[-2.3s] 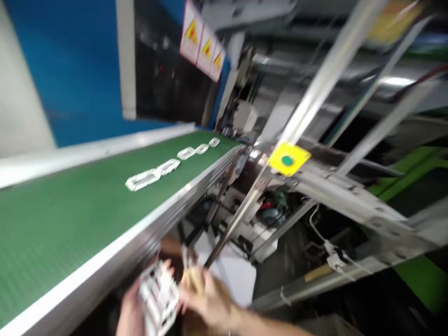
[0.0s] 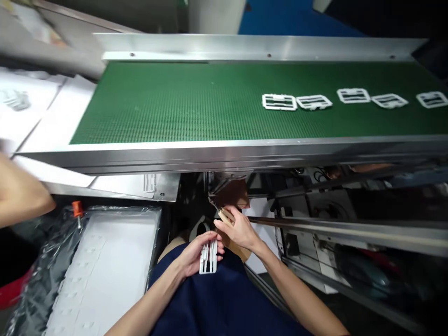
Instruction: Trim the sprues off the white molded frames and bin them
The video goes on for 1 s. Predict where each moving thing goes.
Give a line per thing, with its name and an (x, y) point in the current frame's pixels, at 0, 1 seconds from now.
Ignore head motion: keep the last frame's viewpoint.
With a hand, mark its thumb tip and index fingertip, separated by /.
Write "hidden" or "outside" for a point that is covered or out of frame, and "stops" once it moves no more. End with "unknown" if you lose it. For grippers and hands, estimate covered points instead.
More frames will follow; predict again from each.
wooden-handled cutting pliers: (225, 217) (145, 174)
stack of white molded frames: (209, 257) outside
left hand: (216, 233)/(221, 239) outside
right hand: (216, 222)/(219, 211) (153, 185)/(160, 174)

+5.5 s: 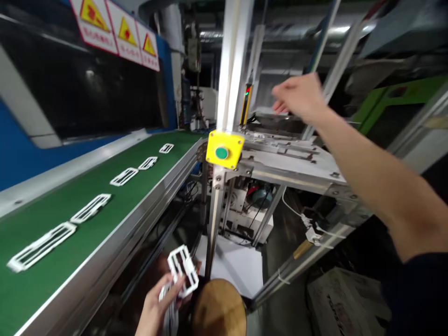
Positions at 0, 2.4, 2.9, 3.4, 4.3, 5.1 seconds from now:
small bunch of white molded frames: (180, 277) hidden hidden outside outside outside
white molded frame: (43, 247) (43, 247) (43, 247) (20, 264) outside outside

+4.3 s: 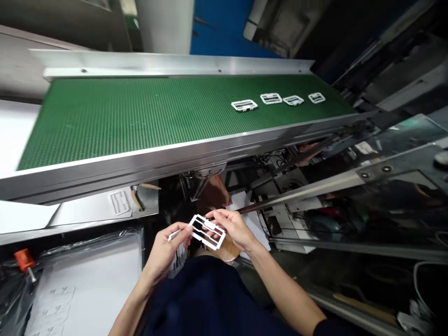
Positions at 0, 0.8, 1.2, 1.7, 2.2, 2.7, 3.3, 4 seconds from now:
small bunch of white molded frames: (178, 257) (186, 252) (186, 253) (185, 253) (185, 250) (185, 248) (178, 243) (181, 239)
left hand: (193, 226)/(192, 236) (198, 223)/(197, 229) (198, 225)/(196, 232) (196, 225)/(195, 230) (196, 224)/(195, 228) (196, 222)/(194, 226) (196, 217)/(194, 221) (195, 217)/(194, 222)
right hand: (215, 213)/(208, 218) (233, 210)/(219, 221) (232, 212)/(218, 222) (230, 212)/(216, 223) (226, 212)/(212, 221) (218, 222)/(214, 218) (219, 223)/(216, 219) (214, 231)/(211, 227)

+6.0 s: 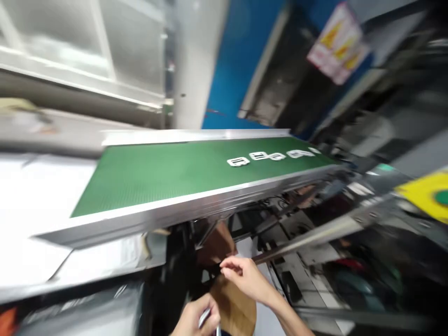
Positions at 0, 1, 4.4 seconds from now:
wooden-handled cutting pliers: (147, 243) (196, 271) (394, 222)
small bunch of white molded frames: hidden outside (213, 307)
white molded frame: hidden outside (216, 301)
right hand: (224, 272)/(218, 271) (205, 275)/(198, 270) (383, 233)/(393, 213)

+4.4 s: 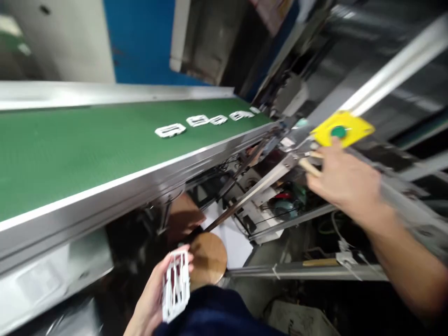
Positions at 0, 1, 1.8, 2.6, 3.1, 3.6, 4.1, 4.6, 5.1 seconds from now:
wooden-handled cutting pliers: (309, 163) (209, 262) (206, 265) (194, 265) (191, 263) (193, 242) (172, 264) (170, 268) (173, 254)
small bunch of white molded frames: (174, 289) (167, 325) (161, 327) (163, 301) (162, 299) (163, 321) (160, 333) (159, 333) (158, 329)
white molded frame: (177, 282) (170, 307) (165, 307) (166, 285) (165, 283) (165, 297) (166, 304) (166, 307) (163, 302)
left hand: (172, 260)/(181, 251) (167, 275)/(186, 268) (162, 281)/(182, 270) (154, 265)/(165, 251) (154, 261)/(165, 249) (167, 264)/(185, 260) (171, 272)/(186, 271) (179, 274)/(190, 274) (169, 268)/(184, 272)
right hand: (303, 174)/(310, 156) (216, 268)/(209, 252) (214, 267)/(211, 264) (179, 293)/(184, 276) (178, 292)/(182, 272) (194, 254)/(190, 245) (185, 277)/(173, 261) (184, 280)/(173, 265) (183, 265)/(174, 258)

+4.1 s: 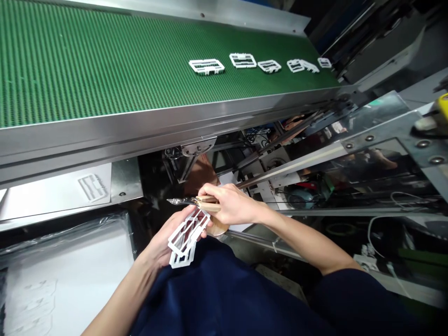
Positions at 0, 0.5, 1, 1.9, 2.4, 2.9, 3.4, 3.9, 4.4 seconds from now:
wooden-handled cutting pliers: (198, 203) (196, 205) (200, 196) (195, 200) (193, 200) (209, 189) (213, 196) (205, 203) (194, 212)
small bunch of white molded frames: (183, 247) (181, 247) (181, 244) (179, 246) (180, 244) (180, 242) (176, 225) (178, 223) (173, 224)
white molded frame: (189, 231) (189, 232) (186, 228) (186, 231) (186, 229) (182, 225) (181, 213) (183, 211) (173, 221)
left hand: (196, 209)/(208, 213) (202, 213)/(211, 217) (194, 206)/(205, 213) (196, 208)/(205, 214) (195, 207)/(204, 217) (188, 204)/(202, 210) (172, 196)/(184, 192) (170, 194)/(182, 190) (164, 196)/(177, 194)
right hand: (208, 217)/(200, 201) (206, 219)/(198, 204) (207, 207)/(200, 199) (204, 212)/(196, 202) (202, 212)/(196, 201) (212, 198)/(210, 192) (203, 207)/(209, 204) (194, 218)/(199, 209) (186, 229)/(190, 219)

